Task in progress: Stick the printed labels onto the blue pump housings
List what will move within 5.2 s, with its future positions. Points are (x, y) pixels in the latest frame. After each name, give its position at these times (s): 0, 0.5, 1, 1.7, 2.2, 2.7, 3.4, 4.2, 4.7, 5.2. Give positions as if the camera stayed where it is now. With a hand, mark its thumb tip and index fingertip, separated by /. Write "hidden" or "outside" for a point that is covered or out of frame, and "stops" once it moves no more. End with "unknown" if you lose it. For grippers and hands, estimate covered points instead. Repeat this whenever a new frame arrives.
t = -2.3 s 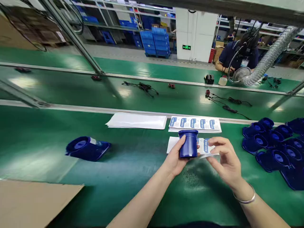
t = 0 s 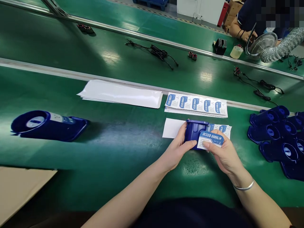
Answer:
left hand: (197, 139)/(191, 120) (198, 139)/(193, 120) (198, 138)/(193, 118) (204, 145)/(195, 120) (204, 145)/(195, 120) (204, 145)/(195, 121) (204, 146)/(195, 121) (204, 143)/(195, 120) (199, 136)/(192, 121) (207, 147)/(198, 124)
right hand: (204, 143)/(209, 138) (204, 143)/(209, 139) (204, 143)/(209, 140) (204, 143)/(209, 139) (204, 143)/(209, 139) (204, 143)/(209, 139) (205, 143)/(210, 136) (205, 142)/(209, 137) (207, 140)/(206, 139) (210, 138)/(211, 141)

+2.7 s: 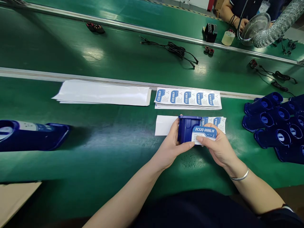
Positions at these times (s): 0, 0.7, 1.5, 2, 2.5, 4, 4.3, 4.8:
blue and white printed label: (204, 135) (204, 135) (204, 135) (201, 138) (206, 139) stops
left hand: (197, 140)/(187, 116) (197, 141)/(187, 116) (196, 138)/(187, 115) (191, 131)/(184, 116) (200, 141)/(191, 118) (200, 146)/(194, 119) stops
right hand: (197, 138)/(203, 133) (197, 138)/(203, 130) (197, 138)/(202, 132) (199, 135)/(199, 133) (202, 132)/(204, 136) (206, 135)/(207, 138) (206, 134)/(207, 137) (217, 129)/(218, 119)

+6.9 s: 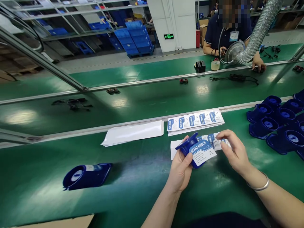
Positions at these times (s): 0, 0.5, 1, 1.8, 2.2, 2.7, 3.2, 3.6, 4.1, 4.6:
blue pump housing: (192, 152) (196, 152) (198, 157) (205, 159) (210, 160) (209, 158) (208, 157) (207, 163) (209, 159) (205, 164)
blue and white printed label: (202, 152) (205, 155) (204, 160) (204, 163) (208, 163) (208, 158) (206, 159) (205, 167) (207, 161) (202, 169)
left hand: (192, 150)/(187, 137) (196, 154)/(190, 138) (197, 159)/(194, 141) (196, 149)/(207, 151) (203, 150)/(215, 154) (212, 165)/(208, 145) (207, 158)/(207, 144) (202, 151)/(207, 149) (218, 171)/(209, 146) (202, 151)/(206, 152)
right hand: (222, 144)/(219, 139) (212, 149)/(222, 157) (211, 149)/(223, 160) (219, 143)/(208, 136) (218, 145)/(208, 140) (214, 141)/(215, 132) (214, 145)/(213, 132) (216, 159)/(214, 138) (217, 150)/(217, 133) (212, 165)/(211, 141)

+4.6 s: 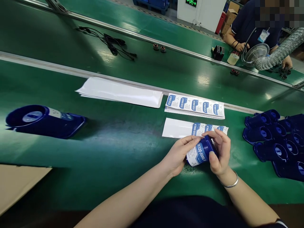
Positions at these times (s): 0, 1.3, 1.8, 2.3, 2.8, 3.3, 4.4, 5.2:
blue pump housing: (201, 151) (198, 153) (199, 150) (201, 149) (200, 147) (201, 153) (213, 145) outside
blue and white printed label: (197, 155) (190, 156) (191, 151) (194, 149) (194, 149) (202, 155) (218, 148) hidden
left hand: (202, 138)/(203, 140) (204, 140)/(202, 142) (207, 148)/(205, 142) (208, 154)/(205, 142) (211, 154)/(204, 143) (210, 153)/(205, 145) (209, 157)/(203, 134) (87, 136)/(59, 121)
right hand: (210, 153)/(216, 131) (209, 158)/(205, 137) (212, 149)/(206, 136) (211, 147)/(207, 134) (206, 142)/(203, 132) (204, 139)/(200, 134) (219, 129)/(211, 126) (211, 134)/(205, 130)

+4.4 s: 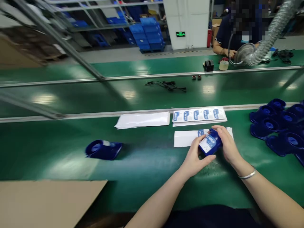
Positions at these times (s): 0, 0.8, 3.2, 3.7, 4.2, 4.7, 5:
blue pump housing: (210, 143) (103, 150) hidden hidden hidden (96, 146) (96, 146)
blue and white printed label: (208, 144) hidden hidden hidden hidden (102, 141) (102, 141)
blue pump housing: (301, 158) hidden outside (190, 122) (190, 141) (199, 144) (202, 138)
blue and white printed label: (202, 133) (202, 133) outside (211, 138) (216, 130) (221, 131) (220, 133)
left hand: (215, 157)/(207, 137) (126, 154)/(111, 147) unknown
right hand: (219, 130)/(213, 128) (213, 135)/(209, 133) outside (197, 145)/(203, 136) (219, 133)/(220, 120) (223, 130)/(227, 129) (218, 134)/(224, 133)

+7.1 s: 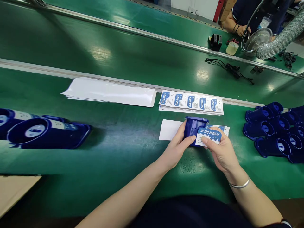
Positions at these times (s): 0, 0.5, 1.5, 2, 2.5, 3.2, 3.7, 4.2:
left hand: (195, 133)/(191, 119) (196, 134)/(192, 119) (195, 134)/(192, 119) (196, 133)/(192, 119) (196, 134)/(193, 119) (201, 139)/(195, 119) stops

